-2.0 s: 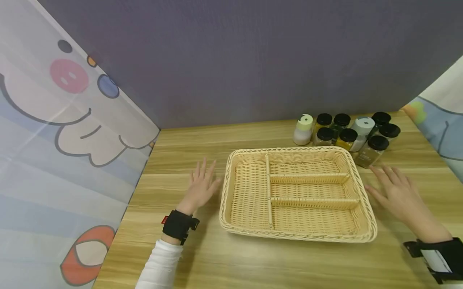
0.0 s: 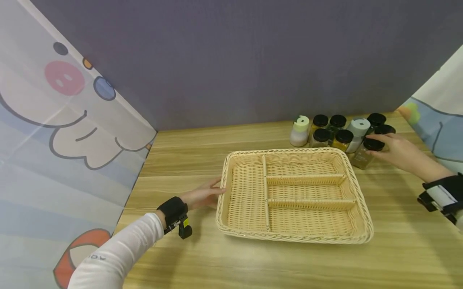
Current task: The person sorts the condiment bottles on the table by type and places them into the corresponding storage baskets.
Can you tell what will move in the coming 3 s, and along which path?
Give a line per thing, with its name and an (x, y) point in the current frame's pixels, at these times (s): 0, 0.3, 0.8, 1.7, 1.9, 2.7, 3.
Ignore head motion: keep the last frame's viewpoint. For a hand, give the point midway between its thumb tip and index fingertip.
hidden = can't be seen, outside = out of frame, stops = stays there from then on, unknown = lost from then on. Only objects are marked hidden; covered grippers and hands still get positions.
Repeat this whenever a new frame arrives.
black-lidded jar of brown spice: (367, 152) (367, 152) (368, 152) (372, 148) (373, 145) (366, 135) (358, 134)
right hand: (375, 144) (373, 144) (372, 144) (377, 138) (378, 134) (369, 125) (358, 127)

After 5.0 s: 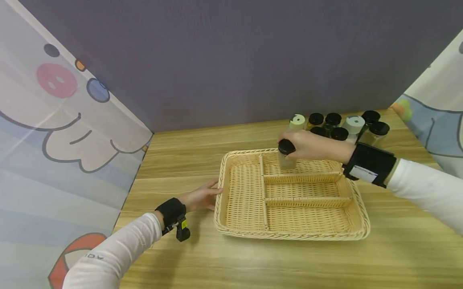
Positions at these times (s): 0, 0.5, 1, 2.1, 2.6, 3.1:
black-lidded jar of brown spice: (287, 154) (279, 158) (274, 160) (270, 164) stops
right hand: (283, 152) (275, 156) (269, 159) (266, 164) stops

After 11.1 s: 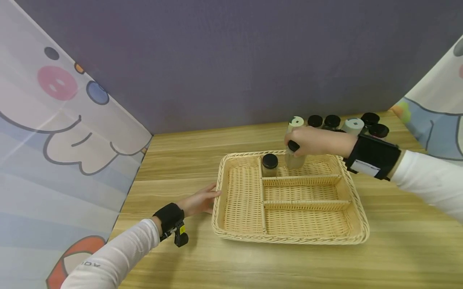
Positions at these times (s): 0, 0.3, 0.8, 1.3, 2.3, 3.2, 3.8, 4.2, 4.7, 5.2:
black-lidded jar of tan spice: (294, 155) (292, 159) (292, 164) (291, 165) stops
right hand: (293, 153) (290, 157) (289, 164) (289, 166) (286, 168) (286, 168) (284, 166) (286, 164) (293, 156) (299, 150)

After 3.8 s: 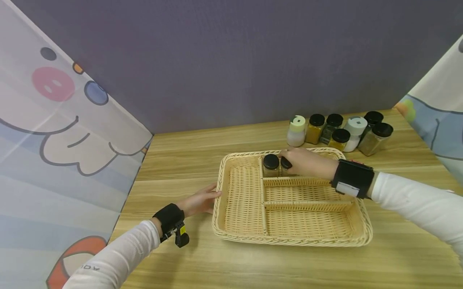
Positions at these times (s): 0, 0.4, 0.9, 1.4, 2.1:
right hand: (285, 167) (287, 164) (294, 156) (300, 149) (322, 132)

